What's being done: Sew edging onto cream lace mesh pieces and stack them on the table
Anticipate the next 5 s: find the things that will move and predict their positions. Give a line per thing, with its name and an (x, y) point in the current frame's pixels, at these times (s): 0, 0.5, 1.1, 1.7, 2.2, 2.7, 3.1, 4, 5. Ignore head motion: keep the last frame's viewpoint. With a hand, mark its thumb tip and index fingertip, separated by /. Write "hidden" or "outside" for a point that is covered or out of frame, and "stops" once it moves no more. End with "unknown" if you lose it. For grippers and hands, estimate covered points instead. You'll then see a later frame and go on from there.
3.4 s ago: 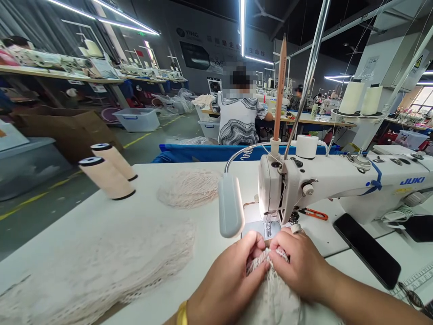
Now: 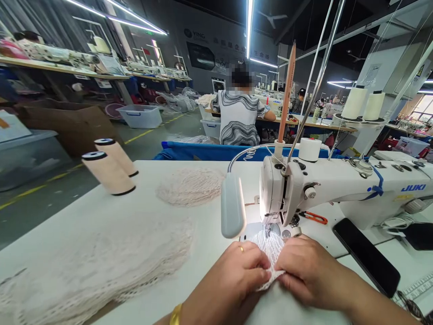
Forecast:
cream lace mesh piece: (271, 251) (270, 243) (268, 238) (268, 238) (268, 234) (266, 230) (264, 227) (264, 267) (269, 263)
left hand: (264, 275)/(270, 293) (263, 262)/(272, 274) (270, 242)/(269, 258) (262, 259)/(268, 276) (253, 255)/(268, 263) (258, 245)/(268, 254) unknown
right hand: (280, 274)/(286, 284) (280, 257)/(284, 269) (278, 240)/(273, 250) (285, 267)/(271, 271) (286, 257)/(270, 259) (289, 252)/(273, 254) (288, 248)/(270, 245) (289, 255)/(279, 266) (290, 256)/(273, 262)

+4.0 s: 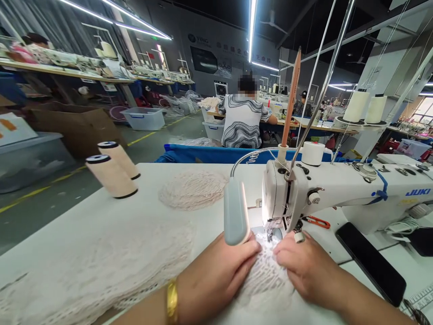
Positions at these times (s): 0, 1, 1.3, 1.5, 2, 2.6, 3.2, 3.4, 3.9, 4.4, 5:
cream lace mesh piece: (267, 274) (271, 269) (272, 255) (270, 252) (270, 243) (263, 227) (258, 233) (230, 282) (240, 294) (245, 288) (257, 281)
left hand: (255, 256)/(257, 271) (262, 255)/(261, 272) (261, 272)/(270, 288) (258, 271)/(266, 290) (254, 269)/(267, 286) (263, 245)/(269, 255) (255, 245)/(251, 246) (241, 237)/(244, 248) (248, 252)/(243, 265) (253, 244)/(249, 254) (270, 263)/(257, 269)
right hand: (292, 261)/(281, 272) (292, 262)/(276, 267) (290, 268)/(276, 277) (289, 271)/(275, 281) (286, 270)/(273, 277) (289, 254)/(271, 247) (287, 257)/(270, 261) (265, 284)/(243, 277) (260, 305)/(260, 312) (271, 290)/(274, 299) (278, 262)/(273, 262)

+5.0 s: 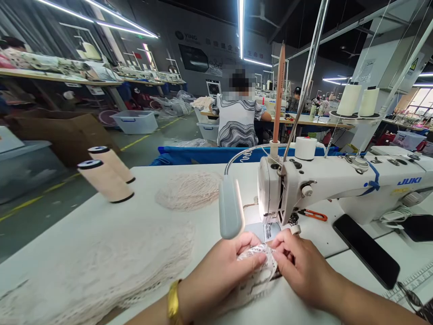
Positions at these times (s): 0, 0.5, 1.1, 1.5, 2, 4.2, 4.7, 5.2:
cream lace mesh piece: (257, 274) (262, 276) (264, 276) (263, 275) (263, 262) (261, 255) (261, 247) (261, 240)
left hand: (268, 256)/(256, 263) (271, 256)/(268, 270) (268, 255)/(266, 270) (270, 253)/(270, 266) (261, 246)/(260, 244) (257, 243)/(267, 253) (264, 270)/(263, 268) (256, 248)/(263, 247)
right hand: (276, 255)/(272, 255) (274, 257)/(272, 256) (275, 255)/(275, 262) (275, 254)/(275, 263) (277, 242)/(274, 250) (287, 248)/(273, 248) (280, 247)/(273, 255) (275, 236)/(271, 246)

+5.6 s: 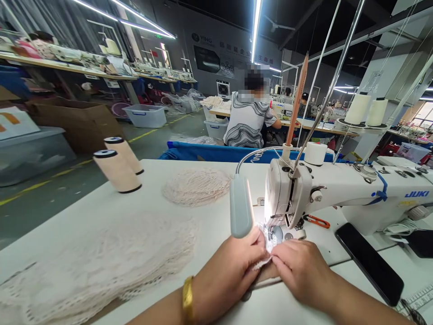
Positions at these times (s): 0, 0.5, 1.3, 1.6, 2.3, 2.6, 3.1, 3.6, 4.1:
cream lace mesh piece: (264, 249) (262, 238) (261, 233) (260, 226) (255, 265) (252, 269) (274, 255) (275, 253) (276, 248)
left hand: (261, 253)/(263, 271) (260, 256)/(269, 270) (256, 255)/(266, 271) (260, 247)/(266, 259) (257, 242)/(241, 266) (248, 240)/(256, 247) (262, 267)/(266, 277) (261, 263)/(269, 272) (265, 258)/(273, 269)
right hand: (278, 256)/(278, 271) (283, 255)/(272, 258) (285, 253)/(280, 266) (283, 249)/(277, 259) (277, 253)/(281, 263) (277, 275)/(273, 280) (285, 264)/(274, 271) (288, 260)/(276, 265) (293, 253)/(283, 261)

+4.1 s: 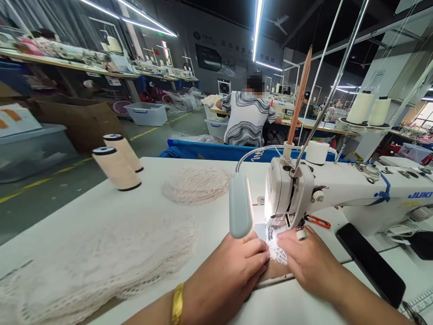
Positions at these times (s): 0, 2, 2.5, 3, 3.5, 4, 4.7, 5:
cream lace mesh piece: (276, 247) (229, 180) (197, 185) stops
cream lace mesh piece: (112, 258) (112, 258) (112, 258) (112, 258) (57, 324) (75, 316) outside (281, 322)
left hand: (265, 258)/(272, 269) (245, 156)/(242, 155) unknown
right hand: (293, 253)/(283, 261) (289, 245)/(278, 251) (288, 246)/(276, 252) (287, 250)/(279, 256) (287, 249)/(278, 255) (287, 249)/(278, 254) (280, 255)/(274, 258) (271, 273)/(272, 271)

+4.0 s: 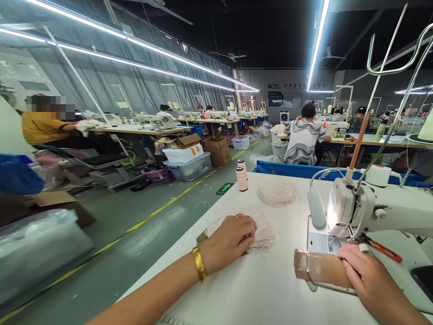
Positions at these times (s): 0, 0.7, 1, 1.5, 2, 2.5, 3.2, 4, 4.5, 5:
cream lace mesh piece: (259, 235) (339, 296) (345, 293) (345, 280) (354, 276) (349, 285) (342, 275) (342, 275) (339, 264) (341, 239)
left hand: (251, 237)/(248, 245) (313, 262)/(312, 258) (329, 266)/(317, 268) unknown
right hand: (345, 260)/(336, 262) (339, 260)/(334, 261) (331, 273)/(333, 272) (335, 269)/(337, 269) (341, 286)/(345, 291) (335, 257)/(333, 257) (341, 266)/(331, 261) (344, 257)/(333, 253) (333, 288)/(333, 266) (342, 245)/(338, 254)

